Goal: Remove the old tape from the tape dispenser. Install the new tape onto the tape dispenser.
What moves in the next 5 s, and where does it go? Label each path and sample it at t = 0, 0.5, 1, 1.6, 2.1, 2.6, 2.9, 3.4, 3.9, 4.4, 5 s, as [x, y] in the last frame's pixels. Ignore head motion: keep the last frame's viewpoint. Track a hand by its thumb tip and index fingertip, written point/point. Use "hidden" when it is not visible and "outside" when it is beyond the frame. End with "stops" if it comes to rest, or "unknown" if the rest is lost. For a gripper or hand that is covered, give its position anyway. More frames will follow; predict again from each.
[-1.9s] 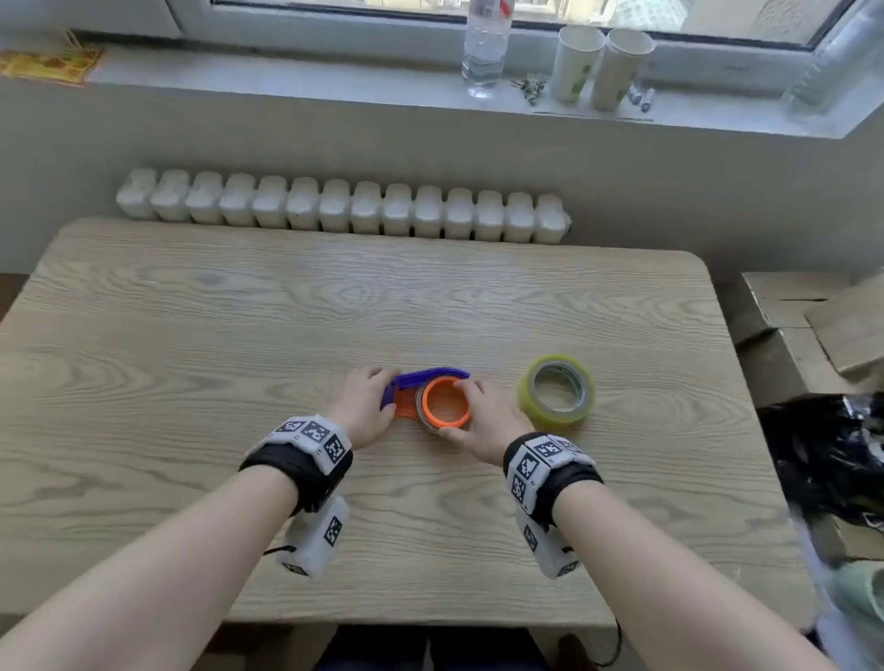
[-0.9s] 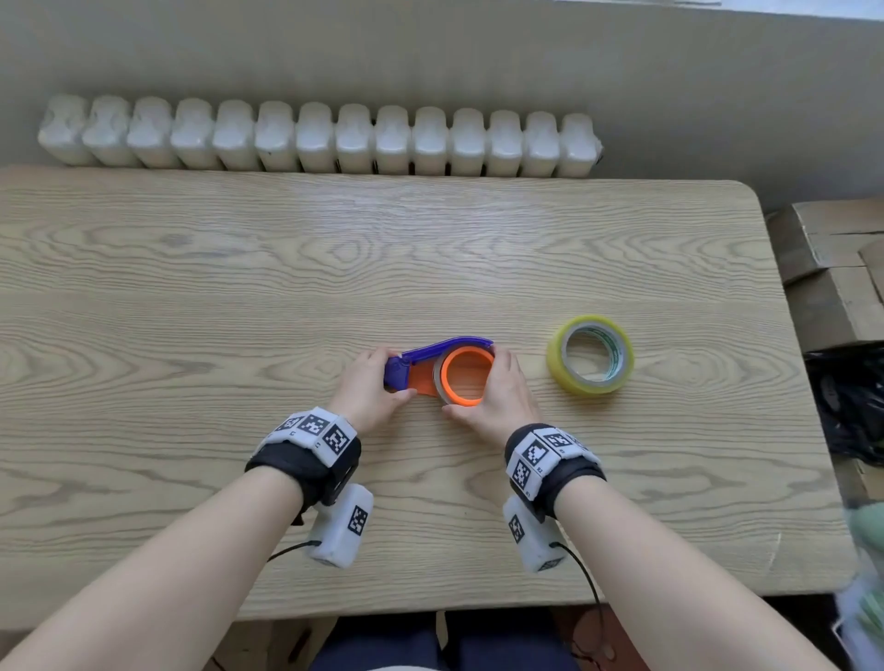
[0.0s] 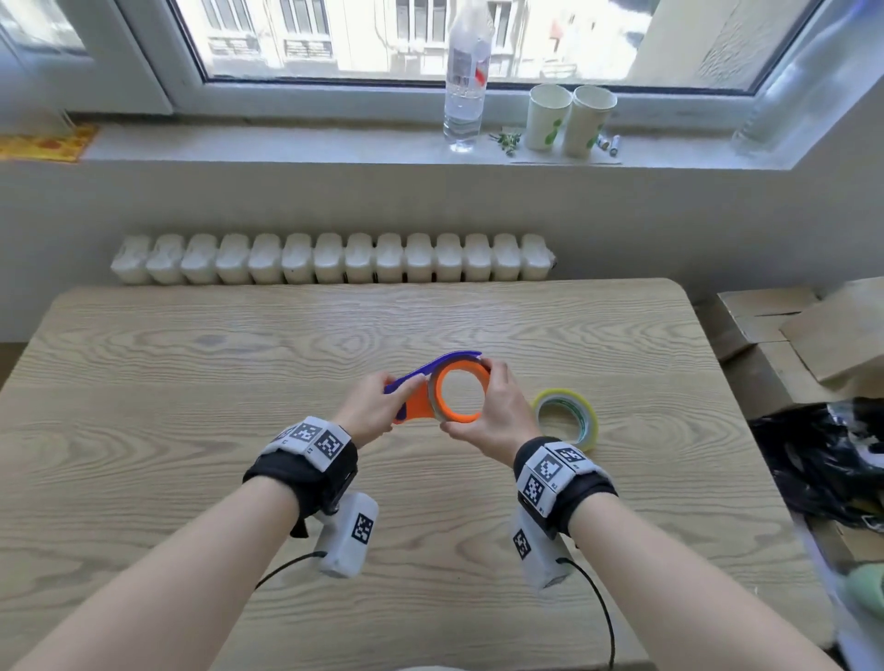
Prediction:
orange and blue tape dispenser: [438, 387] [418, 389] [405, 420] [414, 419] [462, 419] [473, 404] [471, 399] [476, 390] [468, 379] [448, 384] [463, 384]
used-up cardboard tape roll: [459, 392] [454, 381] [492, 433] [487, 466] stops
yellow tape roll: [564, 419] [564, 419] [564, 419] [564, 419] [564, 419] [559, 418] [557, 417] [570, 400] [508, 361] [480, 370] [489, 376]
left hand: [423, 373]/[411, 397] [395, 376]/[382, 413] [381, 410]/[367, 445] [387, 410]/[383, 441] [441, 404]/[426, 438] [447, 396]/[450, 421] [438, 395]/[445, 417] [451, 383]/[449, 418] [440, 369]/[436, 411] [425, 372]/[419, 416] [445, 416]/[447, 392]
right hand: [442, 422]/[479, 359] [436, 414]/[477, 348] [469, 459]/[515, 415] [467, 497]/[512, 435] [520, 459]/[560, 412] [533, 448]/[581, 393] [534, 445]/[581, 390] [546, 426]/[594, 375] [491, 398]/[536, 318] [465, 413]/[501, 324] [471, 413]/[510, 329]

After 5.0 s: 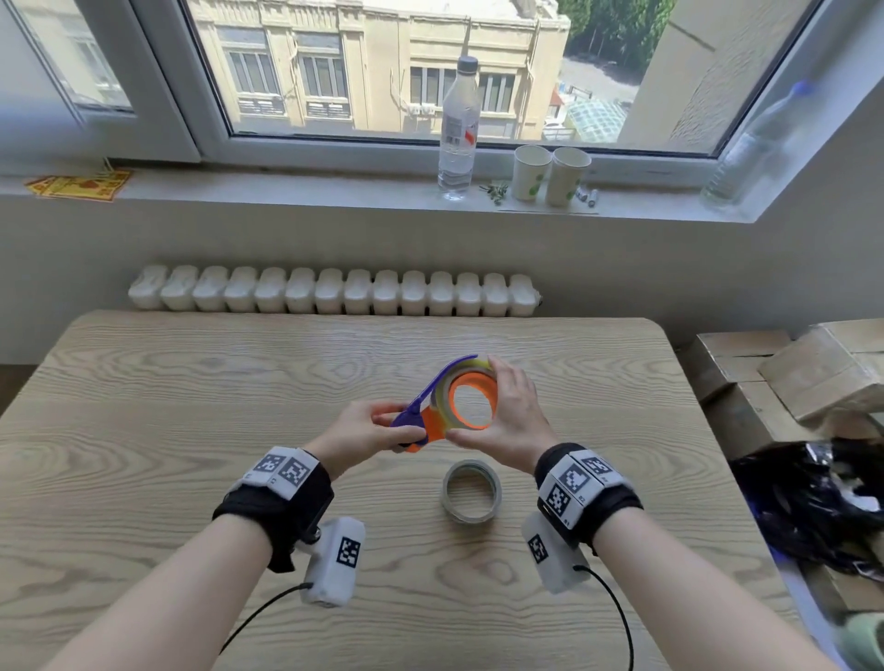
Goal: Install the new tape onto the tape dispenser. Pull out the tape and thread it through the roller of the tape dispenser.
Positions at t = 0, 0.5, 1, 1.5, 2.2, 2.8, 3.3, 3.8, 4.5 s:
orange and blue tape dispenser: [442, 403] [438, 405] [424, 409] [422, 390] [416, 381] [416, 385] [422, 395] [416, 393] [424, 412]
yellow tape roll: [467, 396] [467, 416] [456, 425] [447, 414] [441, 407] [433, 416] [442, 425] [432, 422] [439, 444]
left hand: [424, 432]/[428, 410] [405, 391]/[413, 393] [389, 372]/[396, 392] [421, 409]/[407, 384] [437, 398]/[414, 378] [417, 375]/[416, 383] [441, 435]/[418, 387] [433, 412]/[416, 390] [441, 426]/[422, 407]
right hand: [448, 430]/[487, 354] [443, 432]/[479, 379] [458, 457]/[465, 429] [444, 420]/[456, 425] [449, 417]/[439, 411] [445, 404]/[431, 425] [444, 387]/[443, 429] [440, 428]/[430, 412] [444, 409]/[442, 405]

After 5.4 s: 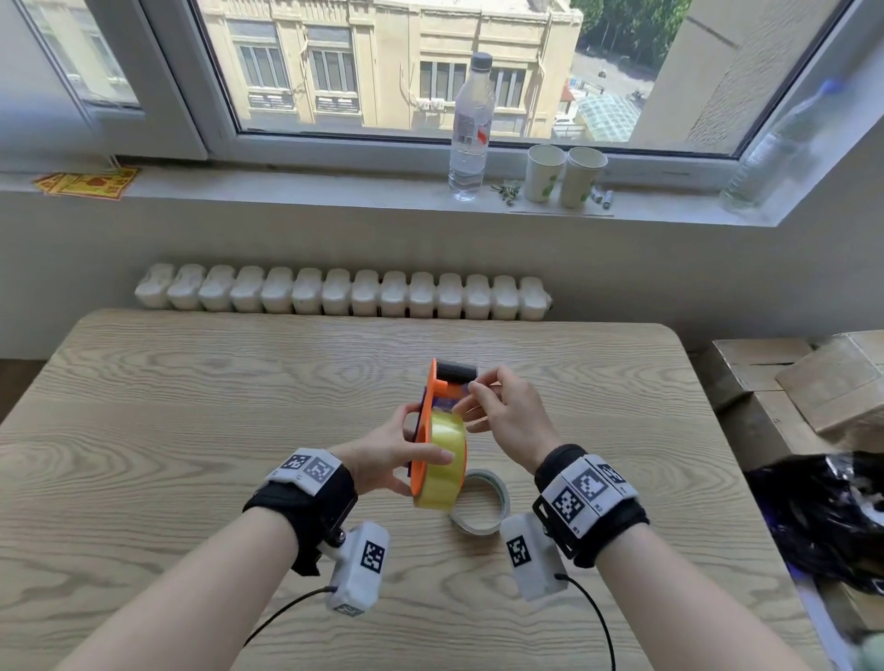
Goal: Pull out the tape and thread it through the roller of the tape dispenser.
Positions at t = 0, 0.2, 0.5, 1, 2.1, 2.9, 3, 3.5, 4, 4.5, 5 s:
orange and blue tape dispenser: [437, 423] [440, 427] [441, 424] [444, 427] [438, 421] [427, 396] [425, 397] [410, 400] [415, 388] stops
yellow tape roll: [442, 461] [442, 467] [443, 465] [448, 468] [448, 456] [441, 435] [445, 436] [438, 425] [442, 418] [446, 414] [451, 410]
left hand: [455, 463]/[435, 412] [453, 456]/[441, 415] [456, 446]/[442, 409] [460, 455]/[453, 404] [458, 434]/[445, 415] [447, 432]/[422, 383] [444, 429]/[425, 387] [430, 394]/[418, 400] [427, 402]/[428, 402] [429, 397]/[427, 399] [432, 394]/[427, 396]
right hand: [473, 383]/[470, 391] [469, 384]/[471, 390] [471, 381]/[470, 389] [479, 372]/[478, 380] [468, 379]/[467, 387] [446, 383]/[443, 410] [447, 390]/[443, 409] [438, 444]/[434, 413] [443, 442]/[445, 416] [453, 423]/[450, 408] [434, 435]/[462, 397]

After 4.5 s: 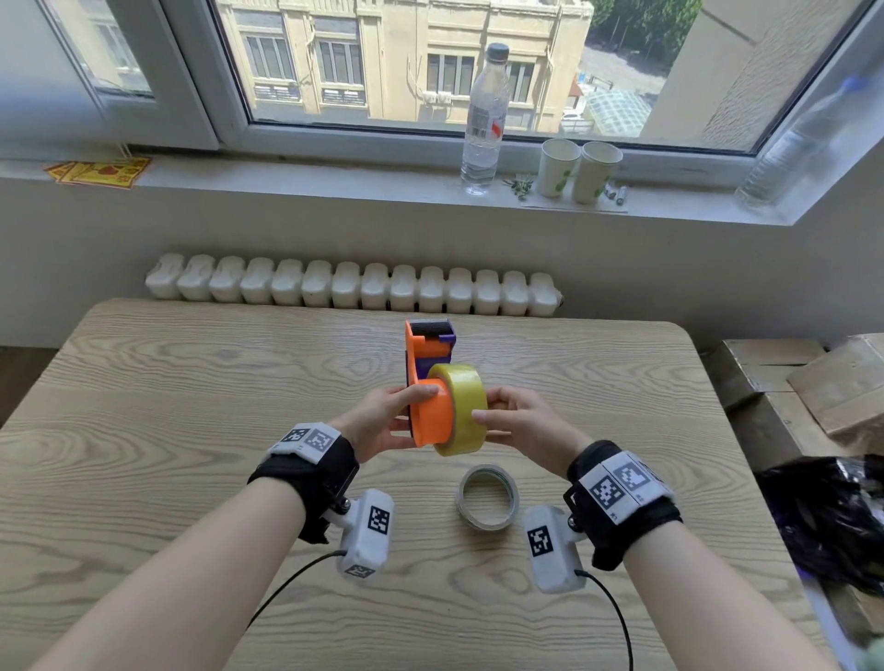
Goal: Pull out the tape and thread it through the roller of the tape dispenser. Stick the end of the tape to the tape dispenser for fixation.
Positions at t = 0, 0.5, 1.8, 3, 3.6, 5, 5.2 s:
orange and blue tape dispenser: [427, 382] [431, 378] [437, 368] [448, 399] [456, 410] [470, 402] [456, 412]
yellow tape roll: [459, 410] [464, 406] [458, 398] [460, 440] [454, 448] [451, 427] [434, 419]
left hand: [442, 392]/[439, 394] [445, 388]/[438, 391] [449, 378]/[438, 376] [468, 421]/[457, 393] [470, 424]/[473, 406] [473, 433]/[457, 383] [440, 437]/[433, 407]
right hand: [466, 419]/[463, 404] [447, 430]/[474, 393] [439, 431]/[466, 390] [471, 355]/[469, 358] [476, 346]/[479, 354] [510, 342]/[511, 354] [499, 379]/[500, 388]

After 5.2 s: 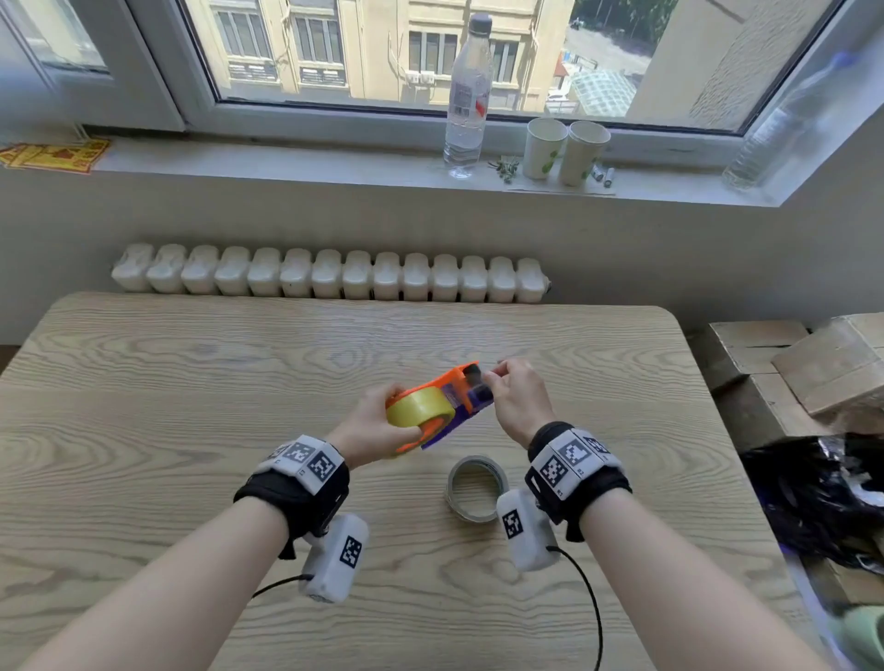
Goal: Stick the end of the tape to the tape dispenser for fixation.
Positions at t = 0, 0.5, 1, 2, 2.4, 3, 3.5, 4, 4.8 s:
orange and blue tape dispenser: [443, 405] [415, 433] [421, 430] [402, 429] [404, 429] [405, 434] [409, 440] [406, 441] [401, 440]
yellow tape roll: [420, 412] [396, 438] [401, 435] [379, 437] [379, 436] [381, 435] [385, 441] [376, 445] [373, 449]
left hand: [427, 431]/[419, 400] [387, 450]/[424, 417] [404, 438]/[435, 413] [365, 461]/[365, 426] [368, 455]/[370, 413] [390, 449]/[382, 415] [395, 458]/[381, 430] [385, 460]/[365, 439] [382, 479]/[347, 451]
right hand: [487, 370]/[488, 378] [450, 414]/[447, 424] [445, 404]/[439, 427] [446, 412]/[454, 422] [449, 410]/[455, 420] [448, 410]/[454, 419] [449, 422]/[455, 430] [445, 415]/[453, 424] [461, 418]/[466, 420]

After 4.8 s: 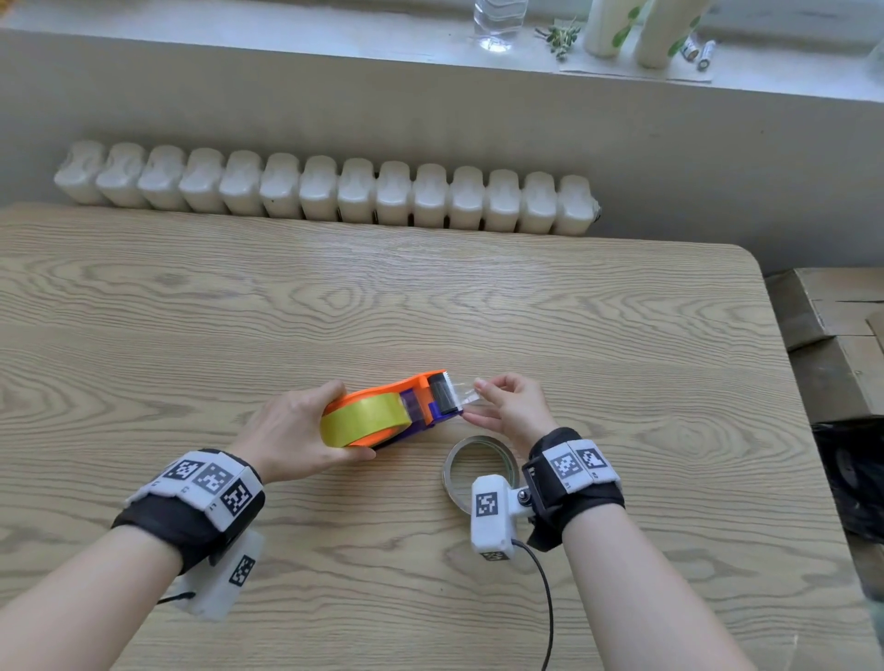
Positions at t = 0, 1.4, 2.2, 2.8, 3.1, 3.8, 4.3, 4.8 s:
orange and blue tape dispenser: [401, 411] [409, 388] [411, 386] [411, 393] [409, 397] [405, 392] [405, 398] [414, 387]
yellow tape roll: [366, 421] [367, 404] [369, 405] [372, 408] [371, 412] [368, 408] [371, 409] [384, 402]
left hand: [375, 462]/[335, 419] [361, 425]/[348, 398] [367, 421]/[356, 394] [377, 413]/[369, 384] [372, 415]/[369, 388] [368, 416]/[365, 384] [376, 404]/[374, 381] [394, 395]/[368, 375]
right hand: [478, 382]/[483, 385] [464, 367]/[472, 355] [479, 348]/[461, 348] [455, 365]/[450, 346] [453, 369]/[453, 352] [459, 382]/[464, 368] [418, 411]/[425, 392] [414, 409]/[431, 392]

